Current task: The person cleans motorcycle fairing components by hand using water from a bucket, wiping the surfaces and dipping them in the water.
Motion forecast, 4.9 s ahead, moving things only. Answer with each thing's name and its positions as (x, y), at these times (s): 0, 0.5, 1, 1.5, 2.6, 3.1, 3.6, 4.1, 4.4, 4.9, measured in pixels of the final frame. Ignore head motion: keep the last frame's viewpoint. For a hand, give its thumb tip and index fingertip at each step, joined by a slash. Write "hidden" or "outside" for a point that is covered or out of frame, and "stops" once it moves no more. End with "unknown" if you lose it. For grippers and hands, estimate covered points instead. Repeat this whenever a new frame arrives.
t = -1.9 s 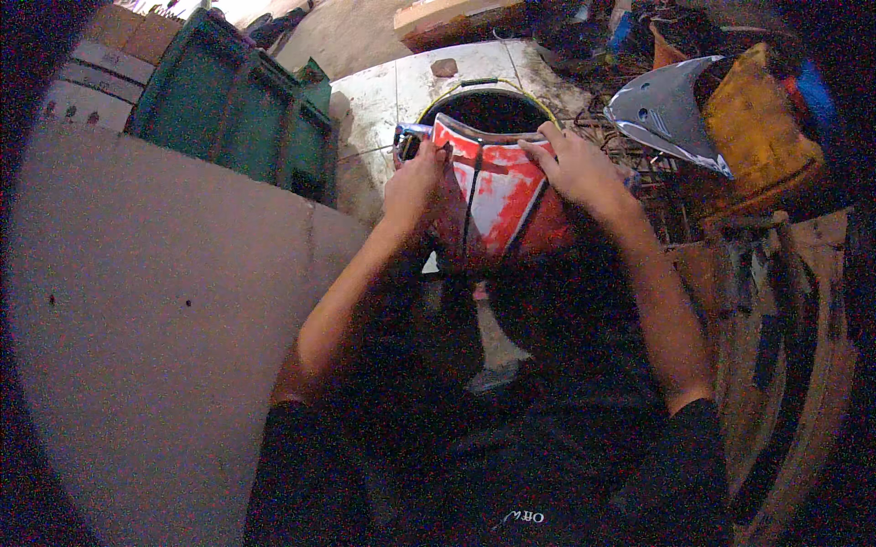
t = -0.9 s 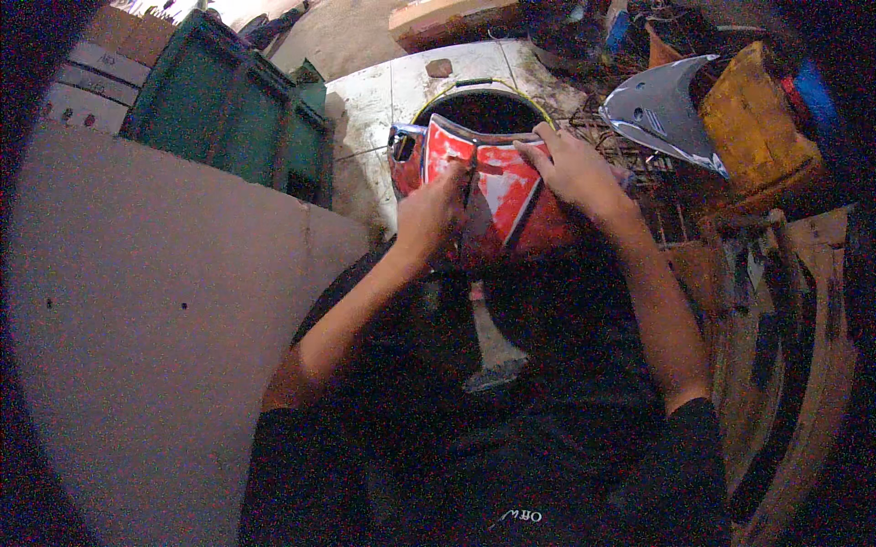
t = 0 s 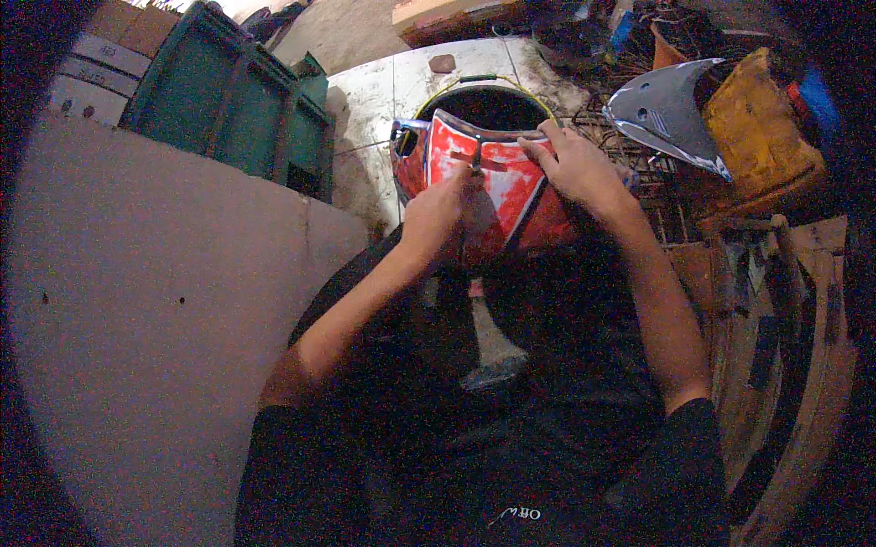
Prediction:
small yellowish piece of sandpaper: (475, 170) (435, 143) (455, 153) (453, 165) (447, 148) (460, 149) (449, 143) (481, 148) (477, 144) (482, 149)
left hand: (461, 183)/(456, 171) (445, 160)/(435, 157) (449, 166)/(440, 163) (449, 183)/(437, 175) (444, 162)/(436, 158) (454, 148)/(453, 149) (455, 162)/(455, 148) (473, 170)/(477, 157) stops

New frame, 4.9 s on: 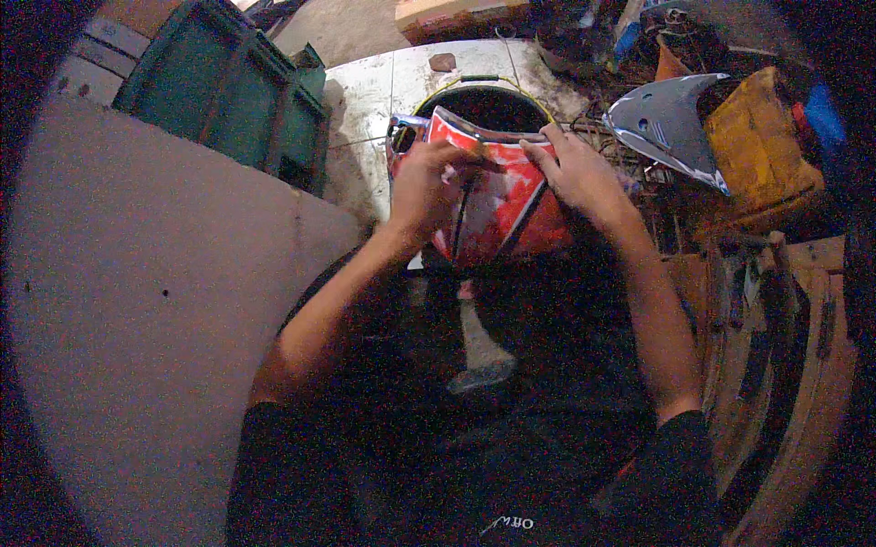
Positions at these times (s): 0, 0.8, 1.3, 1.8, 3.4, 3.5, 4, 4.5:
red and white motorcycle fairing: (486, 190) (490, 187) (486, 189) (487, 192) (489, 192) (487, 190) (502, 188) (513, 189)
small yellowish piece of sandpaper: (479, 150) (533, 203) (527, 202) (465, 142) (489, 116) (439, 98) (508, 127) (558, 144)
left hand: (466, 175)/(476, 161) (514, 206)/(521, 186) (505, 207)/(513, 190) (482, 179)/(488, 157) (479, 127)/(478, 114) (462, 121)/(460, 111) (504, 129)/(501, 118) (531, 150)/(535, 138)
right hand: (530, 148)/(547, 137) (533, 144)/(550, 136) (531, 145)/(549, 137) (533, 145)/(550, 137) (532, 146)/(551, 135) (531, 144)/(549, 135) (538, 181)/(553, 134) (549, 198)/(552, 132)

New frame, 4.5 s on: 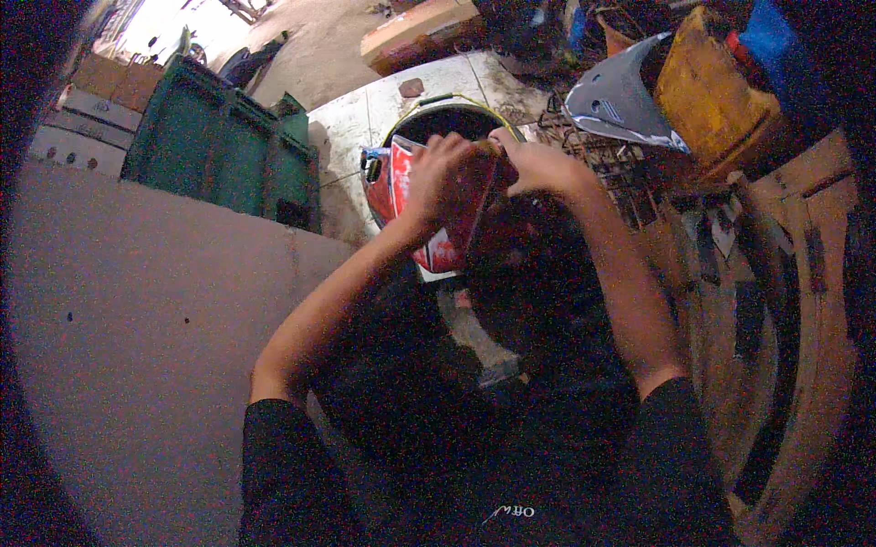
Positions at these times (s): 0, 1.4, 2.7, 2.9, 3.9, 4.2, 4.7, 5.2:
small yellowish piece of sandpaper: (487, 148) (475, 132) (471, 158) (480, 131) (476, 137) (458, 172) (471, 162) (484, 156)
left hand: (461, 160)/(463, 147) (479, 158)/(483, 146) (460, 173)/(463, 163) (473, 151)/(476, 139) (464, 150)/(477, 137) (451, 187)/(458, 178) (461, 172)/(470, 165) (465, 175)/(473, 164)
right hand: (494, 201)/(487, 137) (502, 200)/(503, 158) stops

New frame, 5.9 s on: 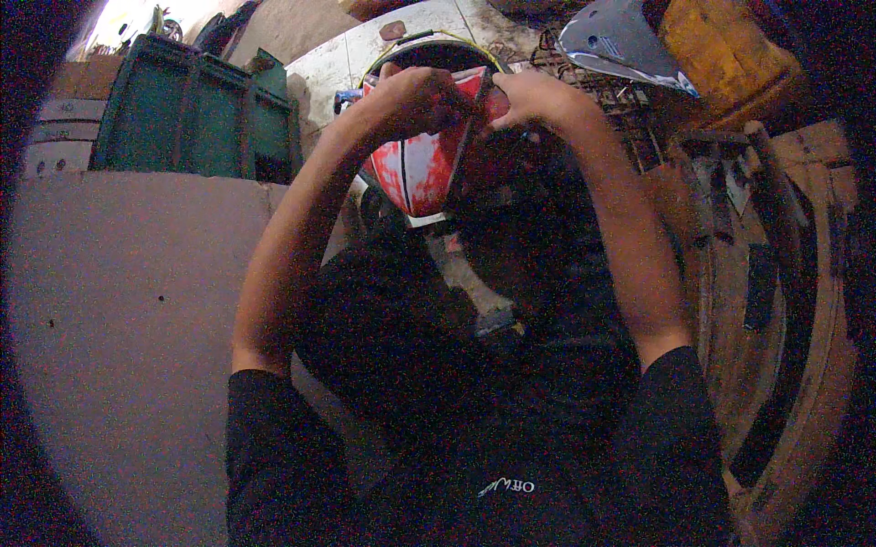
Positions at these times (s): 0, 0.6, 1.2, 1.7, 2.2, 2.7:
small yellowish piece of sandpaper: (464, 103) (462, 95) (471, 81) (462, 83) (462, 76) (439, 87)
left hand: (447, 115)/(458, 106) (450, 101)/(461, 92) (450, 96)/(459, 86) (443, 100)/(457, 90) (441, 92)/(452, 84) (434, 94)/(463, 85)

